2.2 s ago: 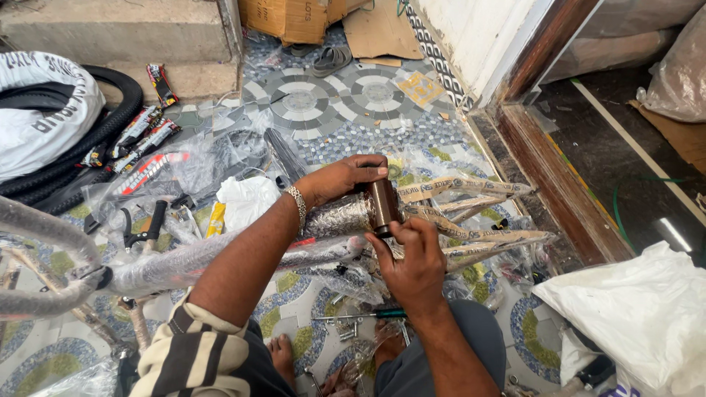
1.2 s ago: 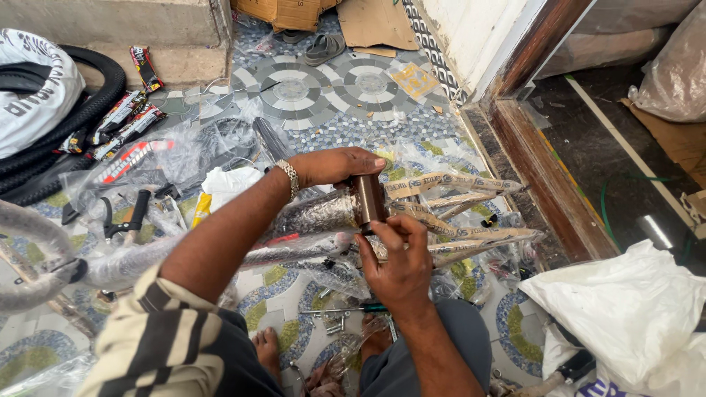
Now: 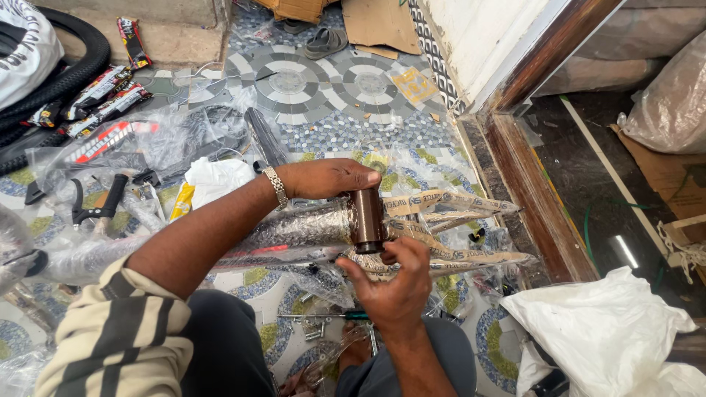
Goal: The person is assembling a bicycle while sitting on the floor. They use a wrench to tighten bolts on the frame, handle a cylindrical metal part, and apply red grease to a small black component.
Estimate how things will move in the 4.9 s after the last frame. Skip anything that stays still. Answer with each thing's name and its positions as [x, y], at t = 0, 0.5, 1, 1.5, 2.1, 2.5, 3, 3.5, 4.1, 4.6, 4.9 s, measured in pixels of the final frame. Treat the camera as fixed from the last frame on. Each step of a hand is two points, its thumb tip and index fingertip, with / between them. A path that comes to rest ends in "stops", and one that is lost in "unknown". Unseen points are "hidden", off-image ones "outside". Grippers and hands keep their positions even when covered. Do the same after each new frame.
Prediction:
left hand: [378, 178]/[370, 201] [367, 181]/[373, 199] [366, 182]/[370, 196] [365, 186]/[369, 204] [376, 189]/[351, 216] [364, 188]/[374, 201] [384, 185]/[365, 215] [369, 184]/[370, 202] [371, 183]/[370, 202] [361, 183]/[371, 200] [362, 185]/[371, 202]
right hand: [342, 264]/[386, 247] [349, 253]/[376, 243] [347, 253]/[376, 244] [346, 259]/[377, 249] [344, 263]/[377, 258] [342, 268]/[390, 255] [343, 268]/[389, 255] [339, 269]/[387, 254] [338, 270]/[380, 257] [338, 267]/[374, 256] [344, 266]/[388, 258]

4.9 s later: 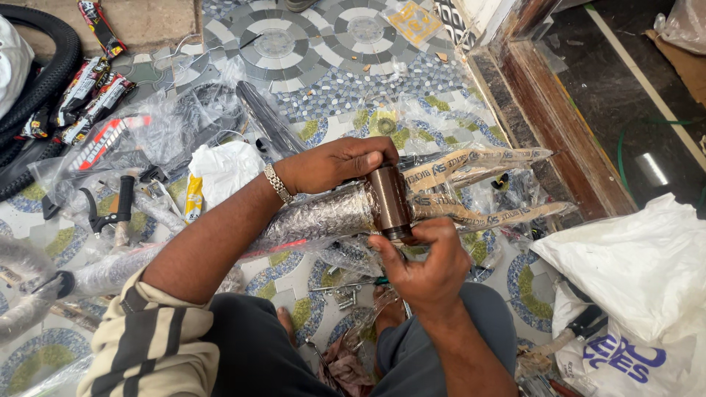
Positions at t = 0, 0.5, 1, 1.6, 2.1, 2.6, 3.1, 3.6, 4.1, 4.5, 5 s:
black threaded bearing cup: [397, 233] [396, 234] [396, 231] [390, 231] [383, 228] hidden hidden hidden hidden hidden hidden
thin black lock ring: hidden hidden hidden [335, 180] [331, 181] [321, 177] [318, 174] stops
left hand: [378, 157]/[390, 172] [375, 153]/[391, 171] [395, 153]/[379, 183] [378, 161]/[379, 172] [369, 160]/[383, 169] [361, 144]/[360, 164] [361, 143]/[355, 163] [360, 140]/[359, 163] [355, 138]/[358, 157] [356, 138]/[356, 162] [358, 144]/[358, 163]
right hand: [370, 245]/[416, 231] [373, 245]/[414, 230] [387, 236]/[421, 226] [379, 238]/[408, 217] [372, 236]/[400, 213] [364, 233]/[391, 208] [359, 229]/[385, 202] stops

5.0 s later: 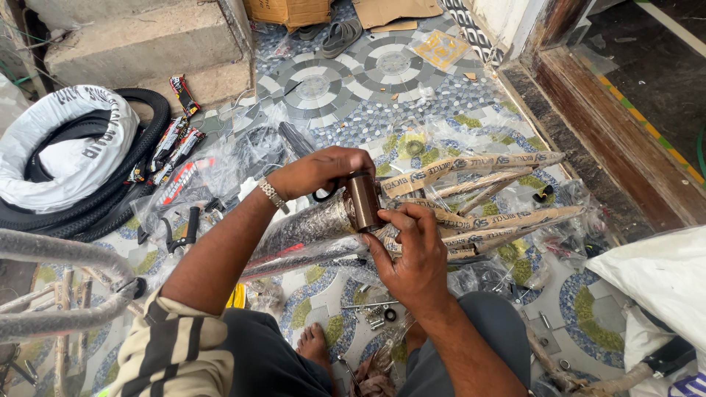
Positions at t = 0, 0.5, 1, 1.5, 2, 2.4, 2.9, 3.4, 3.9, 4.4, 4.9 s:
black threaded bearing cup: [357, 173] [355, 170] [356, 170] [357, 172] [359, 172] [368, 172] [379, 173] [391, 174] stops
thin black lock ring: [324, 192] [323, 192] [325, 194] [324, 194] [322, 194] [323, 194] [324, 194] [339, 205] [336, 206] stops
left hand: [361, 162]/[367, 180] [353, 152]/[370, 172] [356, 156]/[369, 174] [359, 154]/[365, 178] [358, 167]/[367, 179] [366, 156]/[356, 186] [319, 137]/[332, 165] [346, 164]/[344, 184] [341, 167]/[342, 185] [337, 167]/[340, 186] [335, 168]/[339, 187]
right hand: [366, 239]/[384, 211] [365, 238]/[383, 210] [365, 239]/[383, 211] [367, 238]/[384, 211] [366, 238]/[383, 210] [366, 240]/[387, 212] [357, 172]/[390, 176] [375, 177]/[384, 176] [381, 176]/[396, 187] [379, 177]/[391, 194] [383, 168]/[376, 176]

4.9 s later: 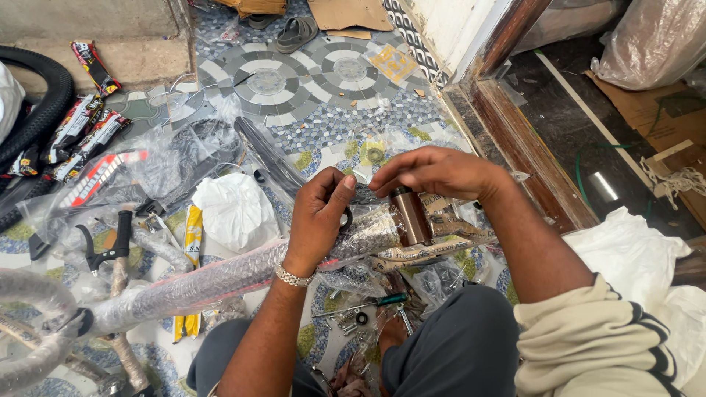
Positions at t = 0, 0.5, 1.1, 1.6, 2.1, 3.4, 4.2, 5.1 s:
bubble-wrapped bicycle frame: [350, 238] [350, 238] [350, 238] [350, 238] [350, 238] [350, 238] [307, 251] [264, 220]
black threaded bearing cup: [400, 191] [399, 191] [399, 189] [424, 171] hidden [359, 319] [333, 341] [333, 341]
thin black lock ring: [345, 219] [343, 219] [343, 219] [342, 219] hidden [329, 349] stops
left hand: [351, 179]/[348, 197] [347, 180]/[347, 197] [345, 180]/[346, 197] [341, 180]/[341, 197] [372, 329]/[367, 337] [322, 336]/[325, 328] [255, 292]/[235, 289] [229, 233]/[216, 243]
right hand: [397, 181]/[382, 187] [402, 187]/[380, 187] [397, 178]/[376, 184] [433, 146]/[402, 154] [384, 348]/[377, 324] [351, 332]/[357, 314] [458, 251]/[493, 224] [432, 184]/[450, 158]

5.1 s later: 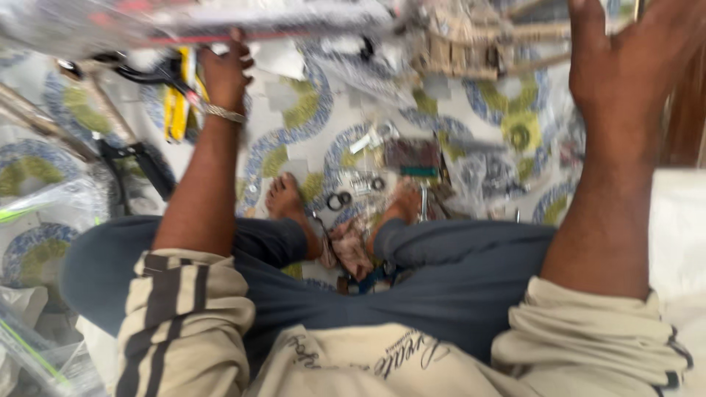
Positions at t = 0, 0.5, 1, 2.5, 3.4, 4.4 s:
bubble-wrapped bicycle frame: [287, 15] [421, 16] stops
black threaded bearing cup: [344, 198] [344, 198] [337, 197] [368, 153] [322, 160] [260, 141]
small tub of red grease: hidden [206, 241] [206, 241] [230, 186] [303, 175] [303, 175]
left hand: [240, 24]/[224, 35] [267, 184]/[251, 135] [166, 303]/[164, 295] [215, 178]/[212, 179] [82, 199]/[108, 159] [269, 142]/[258, 119]
right hand: [584, 37]/outside [401, 162]/[411, 128] [349, 208]/[343, 194] [357, 156]/[362, 137] [322, 174]/[327, 140] [310, 182]/[316, 142]

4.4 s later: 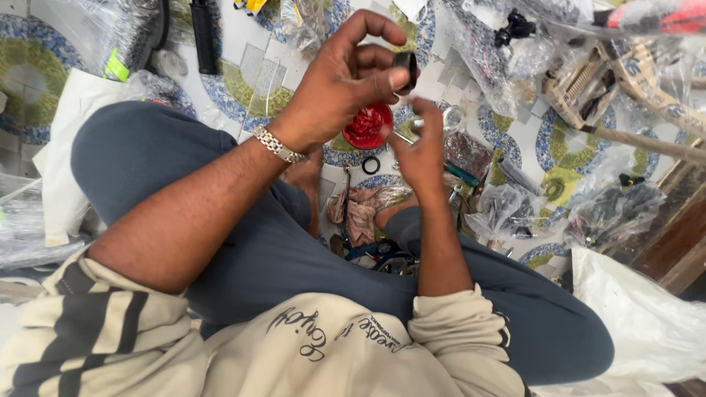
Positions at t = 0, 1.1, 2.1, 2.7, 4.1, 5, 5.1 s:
black threaded bearing cup: [405, 73] [408, 47] [415, 54] [421, 63] [448, 65] [510, 225] [512, 223]
left hand: [402, 78]/[399, 43] [436, 85]/[422, 44] [432, 100]/[422, 56] [436, 105]/[426, 62] [440, 94]/[450, 63] [453, 196]/[491, 166] [452, 195]/[490, 162]
right hand: [373, 135]/[404, 97] [372, 148]/[384, 135] [354, 158]/[357, 149] [350, 152]/[358, 137] [437, 133]/[399, 130] [443, 271]/[485, 185] [429, 255]/[479, 186]

